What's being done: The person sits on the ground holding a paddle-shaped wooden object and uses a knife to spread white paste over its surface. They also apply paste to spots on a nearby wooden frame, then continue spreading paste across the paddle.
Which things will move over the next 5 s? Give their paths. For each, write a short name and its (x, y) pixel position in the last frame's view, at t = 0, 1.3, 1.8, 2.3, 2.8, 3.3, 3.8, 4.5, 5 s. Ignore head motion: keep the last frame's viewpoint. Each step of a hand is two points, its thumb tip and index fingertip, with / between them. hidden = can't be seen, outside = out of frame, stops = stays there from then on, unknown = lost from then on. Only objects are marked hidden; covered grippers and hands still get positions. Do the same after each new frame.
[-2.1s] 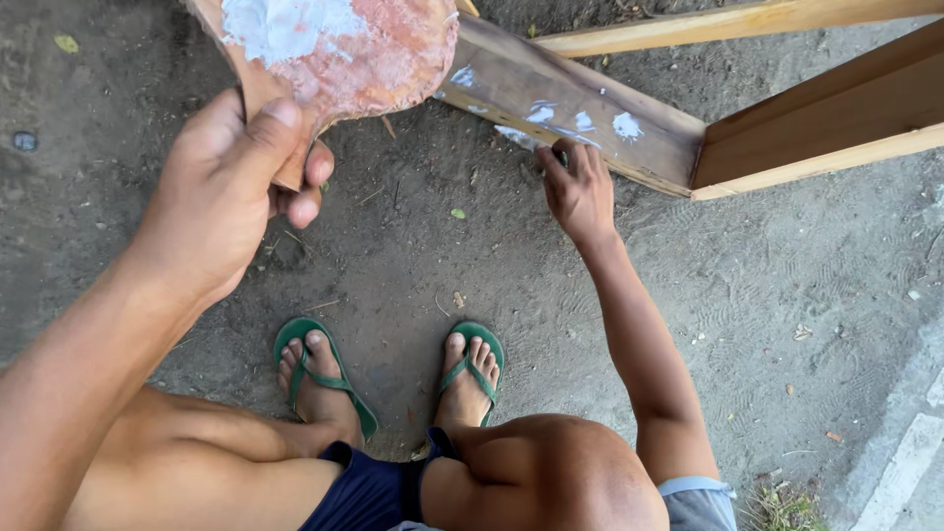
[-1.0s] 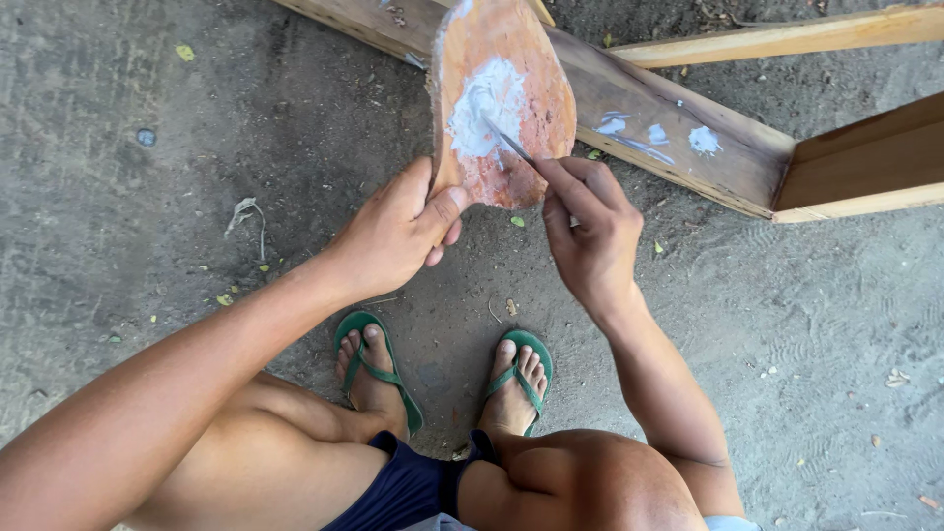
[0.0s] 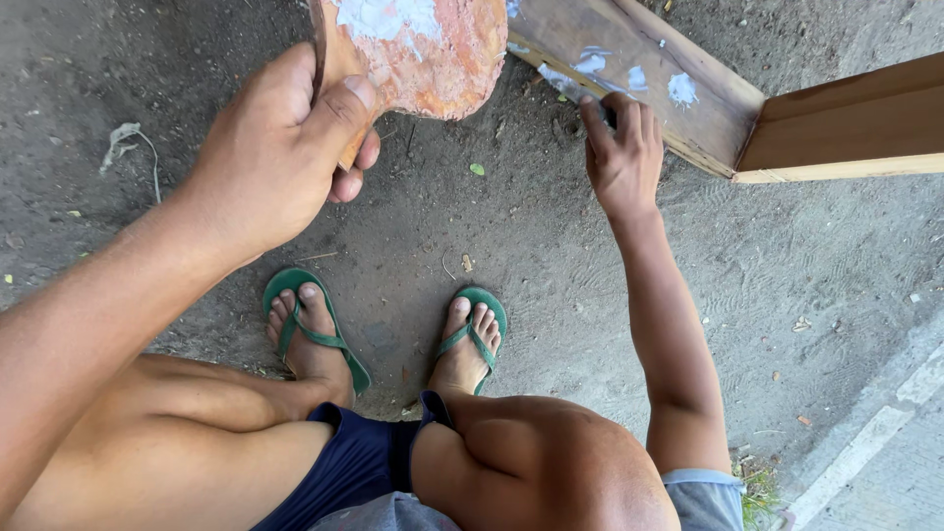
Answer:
wooden paddle with white paste: (410, 22) (419, 80) (431, 87) (438, 95) (436, 97) (434, 108) (432, 106) (437, 82) (463, 70)
knife with black handle: (586, 99) (608, 104) (591, 104) (621, 107) (598, 100) (596, 107) (599, 110) (592, 125) (489, 137)
left hand: (369, 82)/(367, 112) (368, 99)/(357, 132) (378, 108)/(361, 143) (382, 106)/(364, 144) (383, 110)/(361, 146) (381, 119)/(360, 149) (380, 130)/(364, 156) (386, 149)/(376, 167) (406, 156)/(391, 177)
right hand: (597, 124)/(584, 93) (616, 112)/(594, 90) (601, 115)/(582, 88) (619, 110)/(604, 87) (599, 107)/(579, 82) (601, 113)/(581, 90) (603, 113)/(585, 91) (602, 162)/(604, 131) (515, 184)/(515, 148)

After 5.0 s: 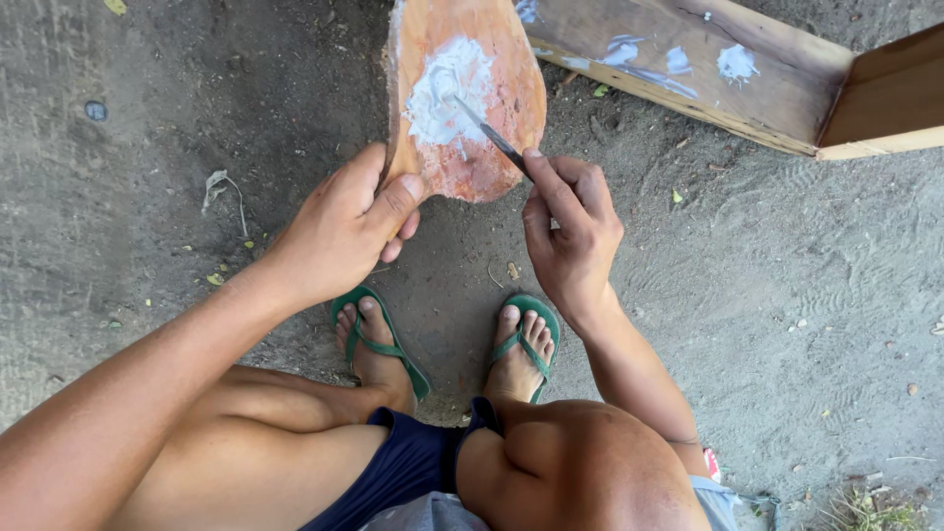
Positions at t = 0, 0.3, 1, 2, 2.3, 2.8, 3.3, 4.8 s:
wooden paddle with white paste: (466, 89) (469, 96) (437, 93) (445, 110) (444, 113) (448, 116) (446, 125) (489, 106)
knife with black handle: (504, 148) (494, 149) (618, 134) (677, 109) (679, 106) (684, 106) (685, 105) (532, 147)
left hand: (418, 179)/(410, 199) (424, 185)/(411, 203) (399, 167)/(393, 186) (405, 175)/(386, 195) (403, 176)/(379, 198) (408, 179)/(385, 197) (403, 177)/(381, 196) (442, 191)/(432, 209)
right hand: (539, 191)/(530, 156) (529, 194)/(520, 156) (646, 163)/(630, 137) (693, 127)/(669, 99) (698, 130)/(671, 99) (704, 118)/(675, 97) (702, 128)/(680, 102) (562, 181)/(553, 151)

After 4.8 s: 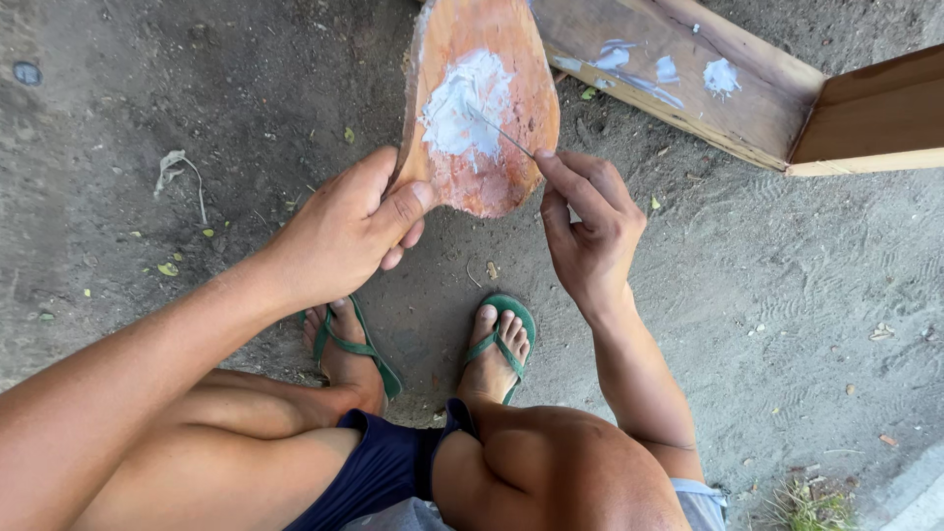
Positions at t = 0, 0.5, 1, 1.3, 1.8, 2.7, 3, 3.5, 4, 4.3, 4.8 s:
wooden paddle with white paste: (481, 103) (457, 114) (430, 135) (426, 141) (434, 150) (444, 153) (441, 157) (444, 169) stops
knife with black handle: (522, 149) (642, 174) (729, 147) (740, 154) (736, 147) (734, 146) (742, 145) (751, 155) (749, 143) (745, 148) (741, 139)
left hand: (428, 190)/(416, 208) (406, 189)/(401, 209) (384, 195)/(374, 217) (384, 191)/(375, 214) (391, 203)/(375, 222) (401, 203)/(382, 222) (399, 201)/(382, 223) (403, 196)/(387, 224) (401, 195)/(385, 224) (403, 197)/(385, 224) (398, 197)/(379, 234)
right hand: (550, 185)/(544, 155) (673, 204)/(656, 183) (744, 161)/(720, 140) (752, 171)/(723, 143) (759, 169)/(724, 141) (754, 161)/(728, 145) (757, 162)/(730, 145) (772, 168)/(740, 147) (771, 151)/(736, 133) (769, 159)/(730, 140) (758, 154)/(729, 134)

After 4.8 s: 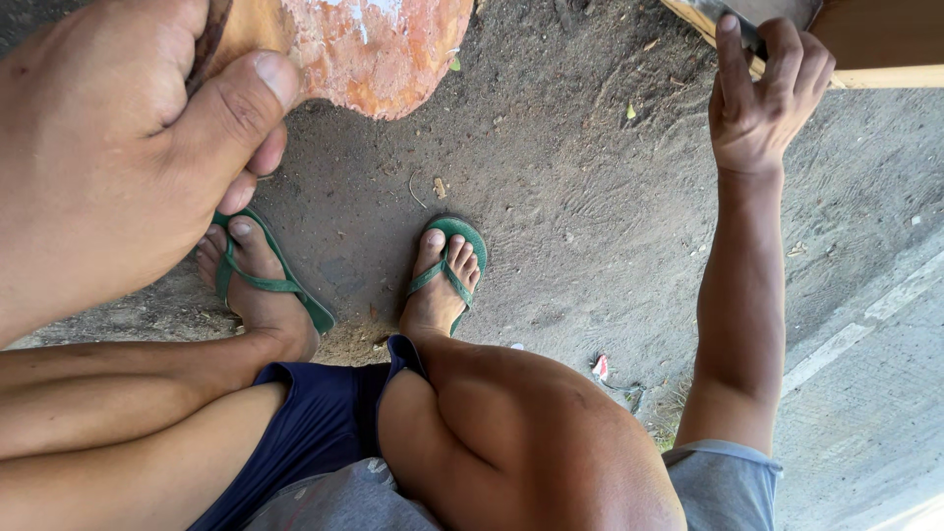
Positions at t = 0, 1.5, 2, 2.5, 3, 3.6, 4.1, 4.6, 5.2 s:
wooden paddle with white paste: (354, 24) outside outside outside outside outside outside outside outside
knife with black handle: (735, 25) (439, 6) (610, 101) (746, 96) (650, 128) (653, 107) (645, 87) (625, 127) (733, 215)
left hand: (283, 64)/(258, 127) (333, 71)/(295, 97) (299, 84)/(296, 114) (259, 94)/(250, 120) (201, 54)/(228, 81) outside outside outside unknown
right hand: (748, 47)/(724, 17) (475, 89)/(475, 29) (616, 134)/(624, 113) (748, 128)/(746, 104) (644, 143)/(653, 127) (654, 116)/(669, 95) (647, 94)/(662, 74) (624, 134)/(638, 123) (722, 223)/(740, 216)

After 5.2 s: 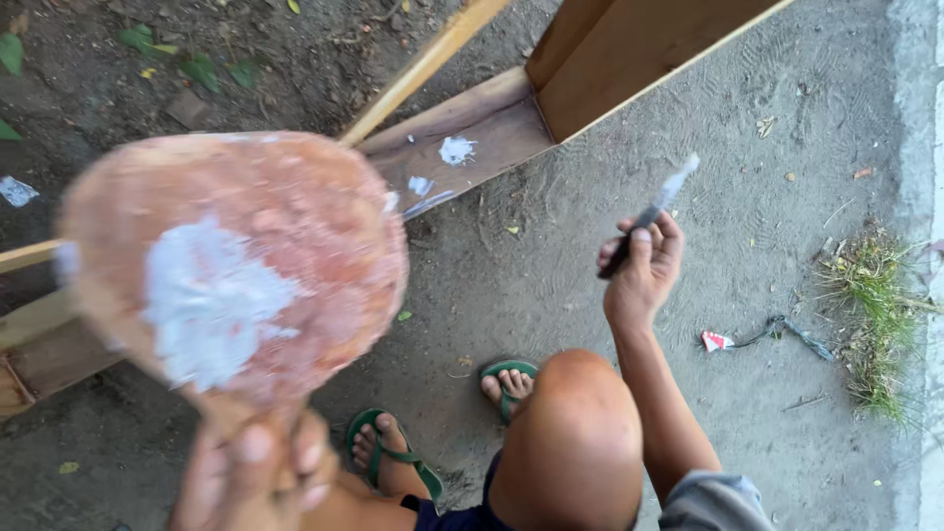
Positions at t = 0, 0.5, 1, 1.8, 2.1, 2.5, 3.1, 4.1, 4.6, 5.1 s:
wooden paddle with white paste: (236, 265) (410, 171) (357, 99) (200, 114) (240, 194) (676, 215) (713, 281) (672, 216) (680, 215) (689, 238)
knife with black handle: (646, 218) (865, 416) (777, 421) (677, 309) (687, 314) (681, 311) (493, 219) (474, 179) (486, 164) (489, 152)
left hand: (248, 434)/(269, 377) (393, 300)/(399, 296) (339, 219)/(346, 213) (82, 232)/(183, 268) (168, 216)/(225, 271) (631, 360)/(599, 265) (687, 362)/(647, 330) (633, 309)/(603, 264) (633, 306)/(591, 306) (644, 332)/(608, 313)
right hand: (643, 231)/(652, 213) (841, 438)/(868, 424) (828, 411)/(781, 384) (690, 312)/(694, 295) (698, 318)/(701, 300) (691, 313)/(696, 299) (494, 226)/(492, 210) (466, 193)/(467, 180) (470, 183)/(490, 165) (467, 166)/(491, 151)

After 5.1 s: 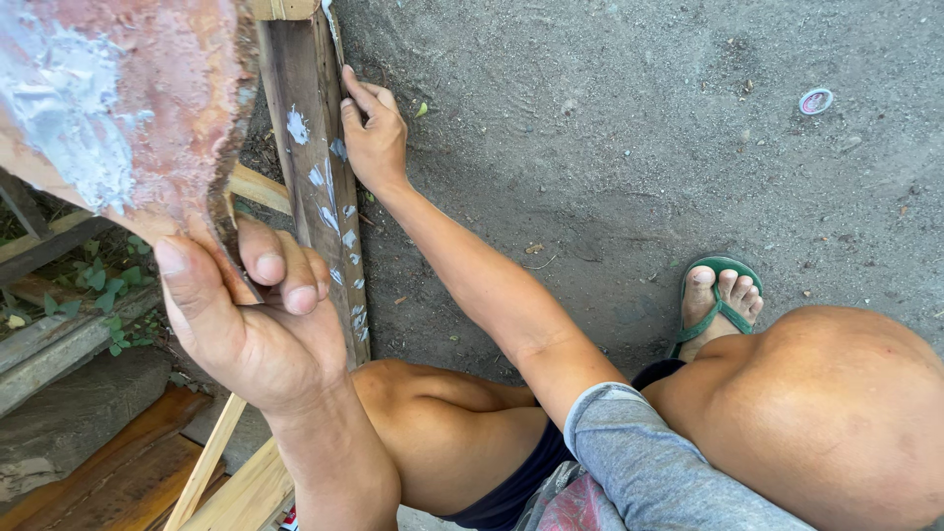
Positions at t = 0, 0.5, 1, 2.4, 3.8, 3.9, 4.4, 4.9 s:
wooden paddle with white paste: (121, 97) (154, 99) (157, 114) (147, 113) (155, 111) (156, 110) (164, 74) outside
knife with black handle: (341, 62) (351, 67) (346, 64) (364, 93) (353, 65) (341, 55) (342, 47) (346, 30)
left hand: (151, 266)/(215, 237) (181, 267)/(249, 251) (181, 279)/(253, 269) (171, 277)/(250, 296) (182, 283)/(247, 279) (179, 274)/(250, 295) (204, 223)/(242, 214) (281, 132)/(304, 134)
right hand: (342, 97)/(343, 58) (350, 98)/(350, 53) (345, 97)/(342, 49) (378, 124)/(371, 80) (358, 99)/(356, 54) (348, 100)/(347, 56) (362, 96)/(354, 53) (391, 70)/(378, 26)

